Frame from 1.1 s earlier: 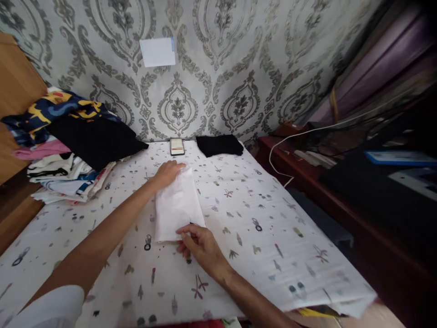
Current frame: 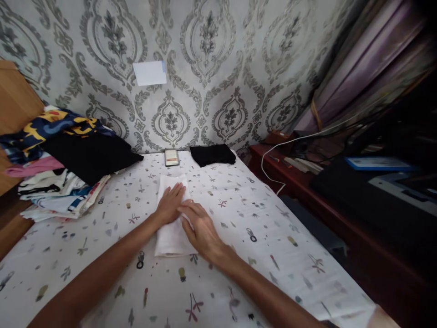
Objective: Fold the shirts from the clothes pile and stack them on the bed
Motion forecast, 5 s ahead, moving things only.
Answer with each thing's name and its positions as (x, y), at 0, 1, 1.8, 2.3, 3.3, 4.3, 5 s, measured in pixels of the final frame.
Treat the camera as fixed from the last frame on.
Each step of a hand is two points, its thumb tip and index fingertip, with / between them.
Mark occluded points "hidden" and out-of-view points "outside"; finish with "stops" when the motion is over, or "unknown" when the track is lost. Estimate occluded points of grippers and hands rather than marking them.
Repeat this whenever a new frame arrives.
white shirt: (172, 217) (175, 215) (173, 211) (179, 202) (213, 142) (213, 150) (212, 151)
left hand: (184, 201)/(186, 188) (164, 226)/(165, 220) (138, 210)/(137, 212) (157, 204)/(156, 197) (195, 145)/(193, 139) (207, 149)/(206, 140) (204, 167)/(201, 159)
right hand: (184, 217)/(175, 211) (175, 182)/(171, 174) (202, 193)/(206, 191) (205, 182)/(207, 183) (236, 135)/(237, 137) (219, 147)/(218, 144) (232, 152)/(230, 152)

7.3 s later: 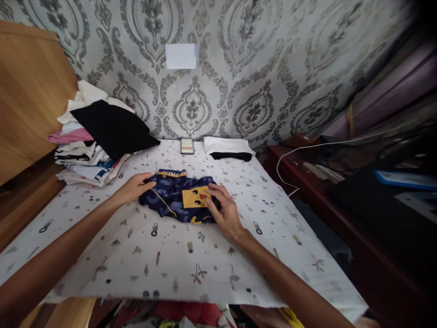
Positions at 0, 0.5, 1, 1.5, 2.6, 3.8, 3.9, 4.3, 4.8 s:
navy shirt with yellow lettering: (183, 196) (194, 192) (189, 164) (185, 146) (184, 212) (184, 198) (183, 197) (183, 196) (184, 201)
left hand: (160, 182)/(154, 187) (193, 186)/(199, 172) (144, 148)/(143, 147) (142, 17)/(159, 35) (148, 164)/(144, 161) (161, 185)/(157, 175) (150, 184)/(144, 175) (173, 174)/(169, 164) (154, 165)/(150, 159)
right hand: (207, 198)/(203, 189) (197, 169)/(199, 171) (236, 113)/(237, 126) (268, 118)/(253, 144) (208, 165)/(204, 160) (206, 189)/(207, 179) (209, 188)/(209, 179) (204, 171)/(203, 168) (214, 166)/(214, 161)

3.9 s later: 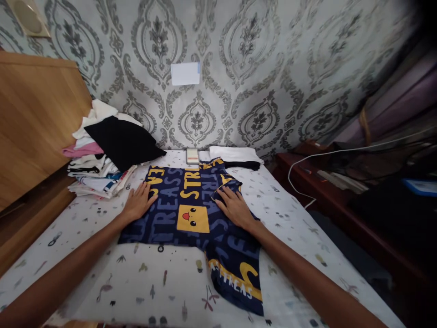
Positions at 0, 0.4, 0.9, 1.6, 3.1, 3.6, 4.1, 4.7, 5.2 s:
navy shirt with yellow lettering: (189, 208) (190, 208) (191, 209) (188, 206) (189, 195) (187, 192) stops
left hand: (156, 195)/(150, 185) (179, 184)/(174, 174) (160, 176)/(156, 169) (186, 219)/(192, 206) (153, 199)/(154, 197) unknown
right hand: (216, 199)/(216, 190) (210, 181)/(210, 178) (220, 176)/(221, 170) (235, 244)/(228, 231) (236, 187)/(236, 197) (231, 197)/(235, 202) (237, 195)/(232, 194) (243, 214)/(245, 206) (247, 208)/(245, 205)

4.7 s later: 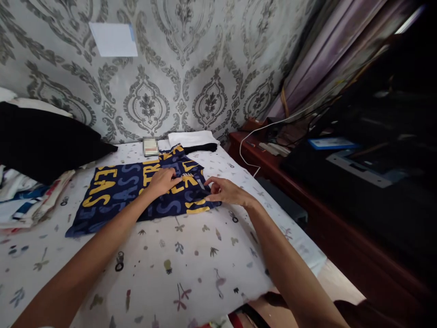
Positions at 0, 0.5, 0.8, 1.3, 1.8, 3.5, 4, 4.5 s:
left hand: (179, 178)/(175, 179) (172, 173)/(171, 174) (171, 174)/(169, 175) (169, 176)/(172, 175) (192, 198)/(194, 185) (89, 217)/(90, 206) (132, 210)/(132, 190) (112, 169)/(113, 165)
right hand: (204, 197)/(205, 188) (207, 190)/(206, 188) (206, 197)/(204, 189) (209, 200)/(202, 188) (209, 176)/(204, 174) (214, 202)/(213, 198) (172, 195)/(171, 182) (180, 148)/(180, 146)

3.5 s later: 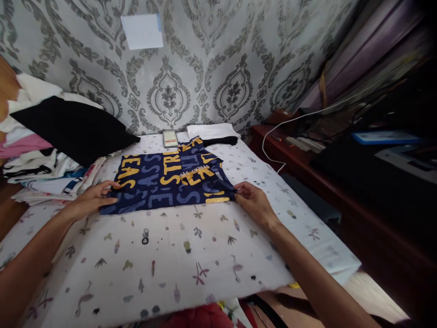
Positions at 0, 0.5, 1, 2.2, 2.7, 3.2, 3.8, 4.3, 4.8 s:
left hand: (121, 197)/(120, 188) (155, 195)/(155, 177) (136, 158)/(136, 154) (124, 168)/(126, 172) (143, 169)/(145, 166) (203, 179)/(202, 169) (143, 170)/(139, 162) (124, 164)/(123, 162) unknown
right hand: (234, 195)/(233, 190) (191, 185)/(190, 172) (200, 140)/(199, 138) (205, 169)/(205, 168) (205, 172)/(203, 172) (205, 162)/(202, 157) (193, 175)/(194, 165) (156, 189)/(157, 186) (117, 204)/(113, 206)

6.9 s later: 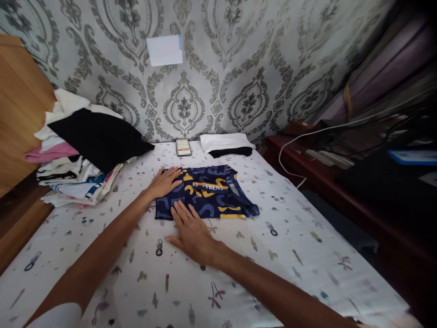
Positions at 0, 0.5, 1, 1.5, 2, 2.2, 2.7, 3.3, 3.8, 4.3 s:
navy shirt with yellow lettering: (201, 192) (201, 191) (202, 192) (203, 191) (224, 190) (226, 189) (227, 194) (230, 192) (226, 191) (225, 192)
left hand: (180, 180)/(182, 170) (160, 168)/(157, 170) unknown
right hand: (165, 232)/(169, 208) (167, 218)/(164, 216) (169, 214)/(164, 213) (173, 214)/(162, 209) (218, 210)/(209, 201) (232, 209)/(229, 206) (251, 205)/(249, 206) (253, 201)/(245, 204) (215, 174)/(215, 166) (233, 166)/(234, 159)

